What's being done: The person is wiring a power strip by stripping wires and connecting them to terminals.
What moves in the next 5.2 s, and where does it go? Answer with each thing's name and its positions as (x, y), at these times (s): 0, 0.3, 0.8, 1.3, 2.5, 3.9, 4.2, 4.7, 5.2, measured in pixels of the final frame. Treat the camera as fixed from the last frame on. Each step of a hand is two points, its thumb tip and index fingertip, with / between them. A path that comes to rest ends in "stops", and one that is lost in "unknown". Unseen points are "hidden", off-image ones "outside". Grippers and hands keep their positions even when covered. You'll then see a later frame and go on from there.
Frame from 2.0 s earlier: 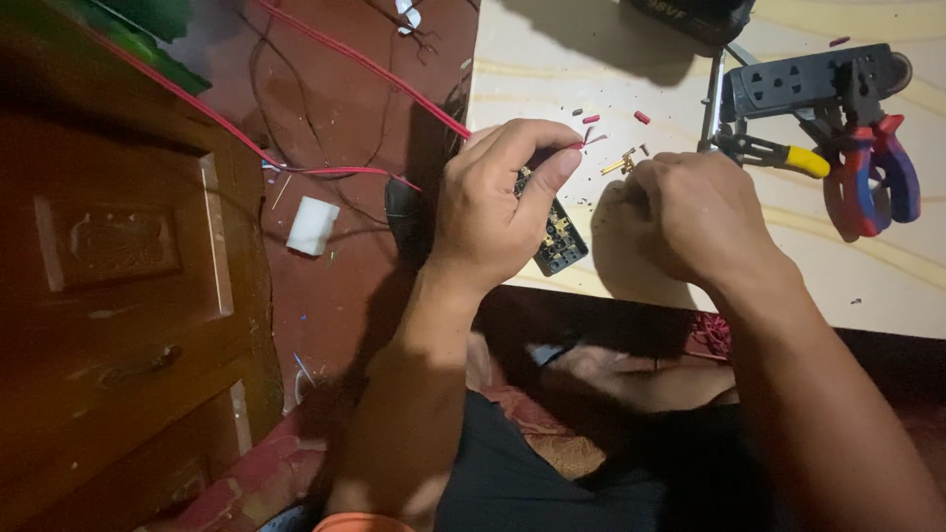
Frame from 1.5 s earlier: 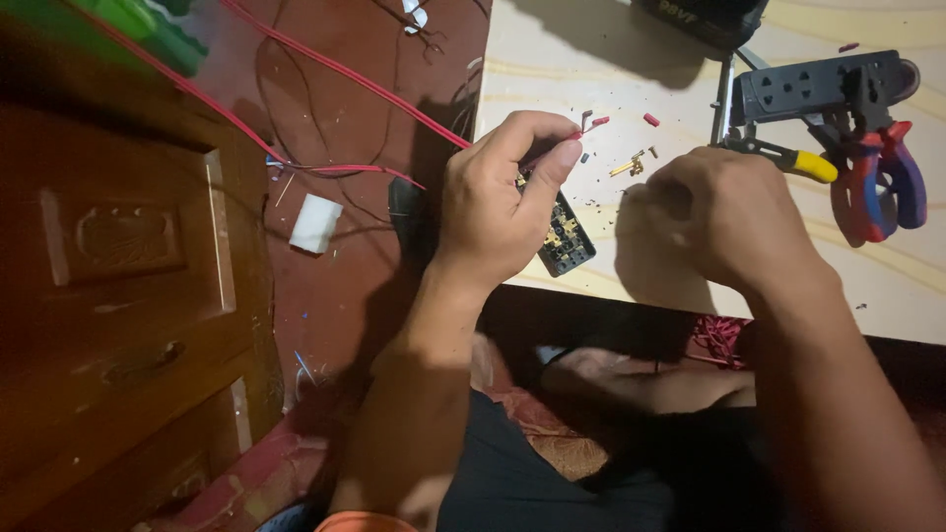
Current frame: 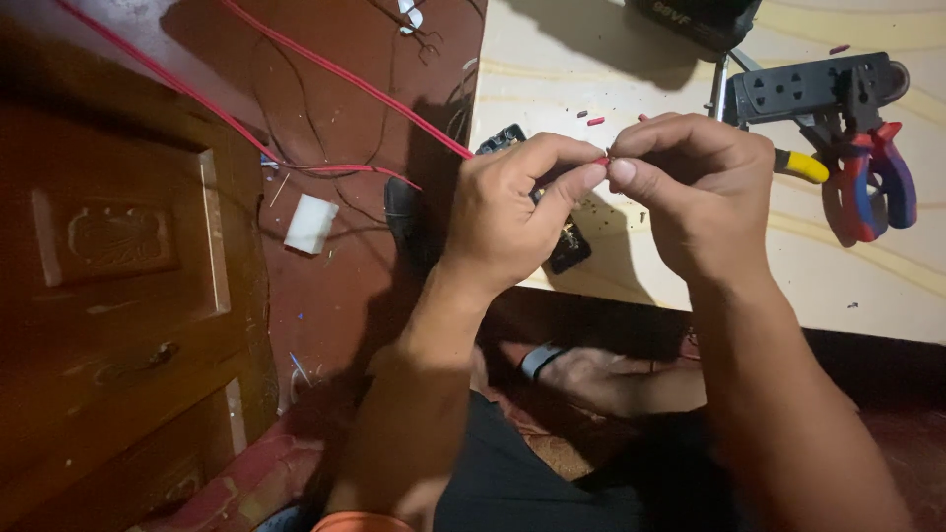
small brass terminal with screw: (609, 154) (610, 162) (613, 176) hidden (607, 175) (617, 182) (609, 180) (613, 187) (606, 179)
left hand: (603, 170)/(595, 153) (613, 181)/(610, 149) (601, 187)/(608, 168) (599, 199)/(610, 184) (596, 188)/(597, 172) (604, 188)/(604, 174) (601, 190)/(598, 176) (593, 184)/(607, 177) (598, 185)/(598, 177)
right hand: (620, 170)/(630, 155) (621, 178)/(626, 168) (613, 176)/(618, 160) (630, 178)/(610, 171) (620, 179)/(629, 176) (635, 184)/(630, 174) (609, 182)/(618, 152) (622, 194)/(636, 191) (616, 176)/(632, 161)

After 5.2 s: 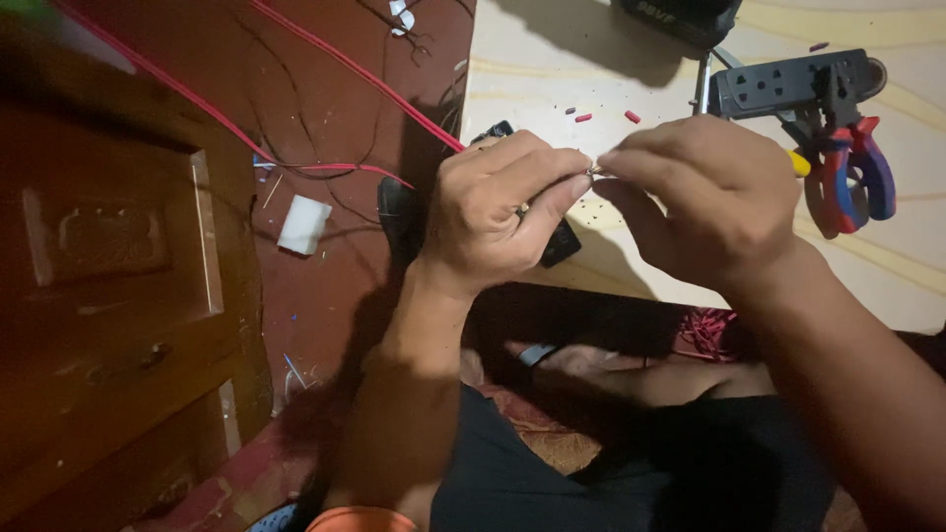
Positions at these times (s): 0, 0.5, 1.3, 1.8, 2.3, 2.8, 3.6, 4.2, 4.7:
red two-core electrical cable: (442, 134) (442, 137) (434, 145) (438, 140) (439, 150) (415, 141) (373, 128) (363, 131) (401, 131)
red and blue combination pliers: (848, 143) (848, 143) (848, 143) (848, 143) (848, 143) (854, 133) (665, 106) (633, 123) (646, 178)
small brass terminal with screw: (593, 171) (592, 172) (587, 184) (589, 173) (576, 156) (563, 137) (528, 135) (520, 134) hidden
left hand: (585, 178)/(585, 169) (584, 181)/(583, 167) (584, 191)/(580, 182) (582, 182)/(582, 172) (583, 181)/(583, 172) (569, 152)/(571, 119) (526, 140)/(525, 128) (519, 140)/(518, 126) (528, 149)/(530, 138)
right hand: (603, 168)/(618, 153) (609, 173)/(619, 154) (600, 188)/(609, 182) (620, 179)/(629, 150) (661, 165)/(654, 175) (827, 179)/(862, 185) (715, 136)/(742, 118) (712, 130)/(718, 118) (645, 220)/(680, 245)

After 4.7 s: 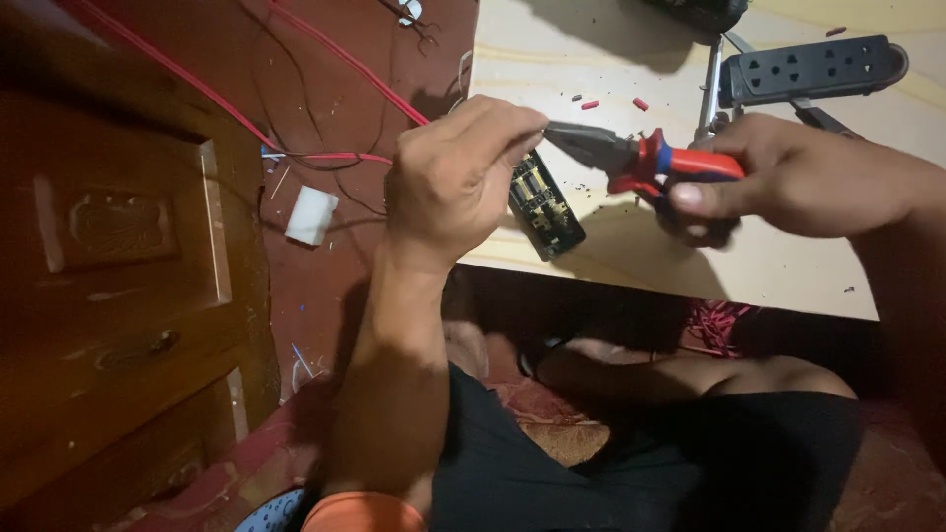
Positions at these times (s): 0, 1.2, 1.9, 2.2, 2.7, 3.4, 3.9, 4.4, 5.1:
red two-core electrical cable: (409, 111) (379, 113) (430, 99) (472, 101) (471, 112) (446, 119) (445, 114) (478, 109) (444, 95)
red and blue combination pliers: (650, 160) (636, 116) (661, 101) (785, 90) (804, 119) (810, 115) (772, 121) (771, 111) (830, 111)
yellow-handled wire stripper: (748, 194) (748, 194) (748, 194) (748, 194) (748, 194) (748, 194) (748, 194) (748, 194) (774, 131)
small brass terminal with screw: hidden (525, 116) (566, 124) (582, 127) (584, 140) (587, 157) (577, 126) (593, 132) (555, 104)
left hand: (533, 128)/(535, 117) (518, 122)/(515, 110) (535, 121)/(537, 102) (570, 132)/(577, 117) (588, 137)/(585, 126) (580, 161)/(584, 150) (572, 133)/(571, 121) (583, 137)/(589, 124) (553, 115)/(551, 100)
right hand: (650, 202)/(686, 228) (697, 133)/(697, 110) (653, 154)/(674, 132) (731, 135)/(765, 120) (719, 126)/(761, 105) (595, 161)/(597, 167) (819, 132)/(824, 118) (760, 159)/(804, 114) (756, 153)/(764, 145)

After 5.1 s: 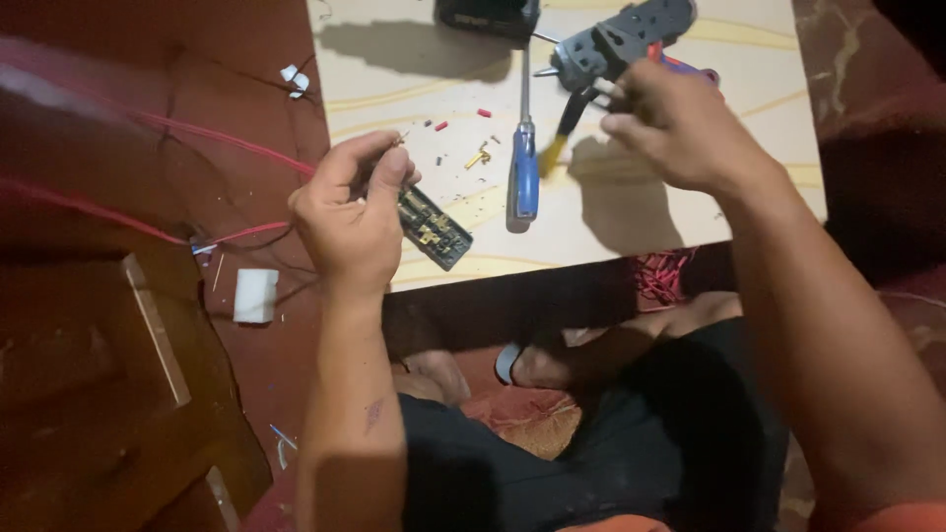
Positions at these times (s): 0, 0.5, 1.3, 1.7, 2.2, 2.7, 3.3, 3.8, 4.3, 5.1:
red two-core electrical cable: (294, 164) (268, 188) (273, 200) (282, 209) (280, 208) (241, 184) (324, 147) (271, 166) (359, 132) (325, 130)
yellow-handled wire stripper: (576, 111) (305, 184) (364, 215) (390, 210) (450, 180) (543, 121) (549, 110) (547, 117) (546, 122) (608, 62)
small brass terminal with screw: (401, 140) hidden hidden hidden hidden (355, 142) (364, 95) (374, 42) (393, 81) (365, 78)
left hand: (402, 150)/(397, 138) (381, 153)/(383, 136) (398, 160)/(394, 153) (402, 163)/(397, 159) (400, 166)/(398, 160) (366, 153)/(361, 123) (320, 155)/(274, 112) (416, 149)/(392, 104) (447, 136)/(440, 136) (410, 132)/(416, 119)
right hand: (613, 122)/(620, 112) (536, 118)/(499, 146) (442, 233)/(429, 169) (452, 227)/(436, 168) (474, 198)/(478, 154) (540, 166)/(563, 73) (442, 168)/(429, 162) (432, 111)/(428, 99) (537, 138)/(564, 112) (604, 95)/(568, 99)

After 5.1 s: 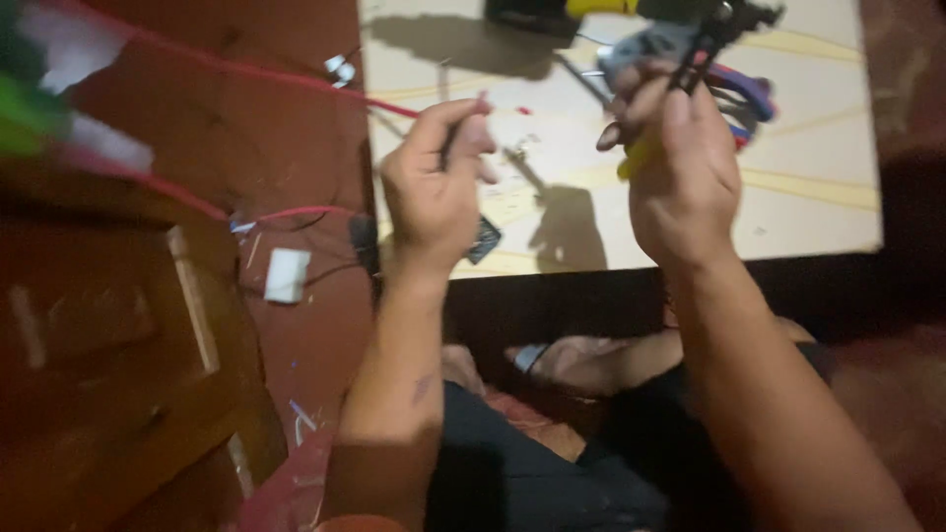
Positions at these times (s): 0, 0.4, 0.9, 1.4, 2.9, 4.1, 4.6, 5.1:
red two-core electrical cable: (396, 109) (368, 115) (373, 113) (372, 122) (369, 116) (364, 132) (368, 136) (363, 140)
yellow-handled wire stripper: (683, 71) (573, 99) (522, 145) (511, 138) (585, 141) (505, 210) stops
left hand: (479, 120)/(484, 108) (462, 121)/(469, 112) (465, 120)/(468, 117) (463, 126)/(468, 126) (477, 158)/(451, 123) (470, 132)/(466, 130) stops
right hand: (679, 102)/(639, 103) (603, 154)/(535, 102) (528, 177)/(513, 103) (526, 152)/(513, 117) (575, 165)/(603, 118) (505, 110)/(501, 96) (487, 115)/(490, 106) (495, 116)/(499, 121)

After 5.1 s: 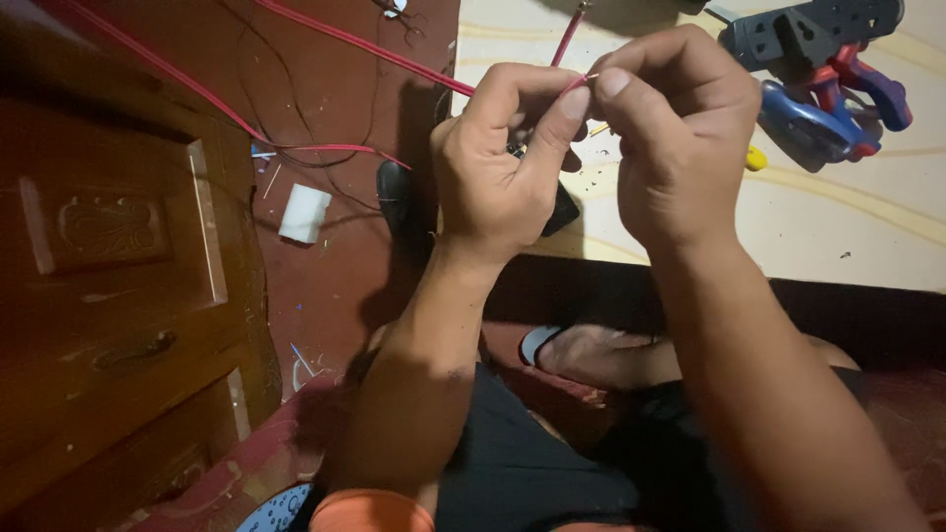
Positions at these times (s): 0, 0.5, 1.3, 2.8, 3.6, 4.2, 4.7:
red two-core electrical cable: (452, 84) (471, 86) (445, 81) (489, 96) (498, 91) (481, 101) (488, 99)
small brass terminal with screw: (584, 6) (589, 9) (585, 8) (606, 38) (626, 43) (640, 60) (640, 61)
small brass terminal with screw: hidden hidden (640, 112) (623, 103) (630, 118) stops
left hand: (582, 93)/(571, 91) (581, 104)/(576, 85) (558, 86)/(563, 65) (600, 123)/(602, 102) (617, 130)/(618, 108) (631, 135)/(621, 104) (621, 141)/(621, 120)
right hand: (612, 81)/(613, 89) (615, 76)/(610, 84) (654, 118)/(660, 99) (634, 105)/(666, 101) (638, 121)/(644, 107) (637, 125)/(641, 118) (633, 143)/(644, 121)

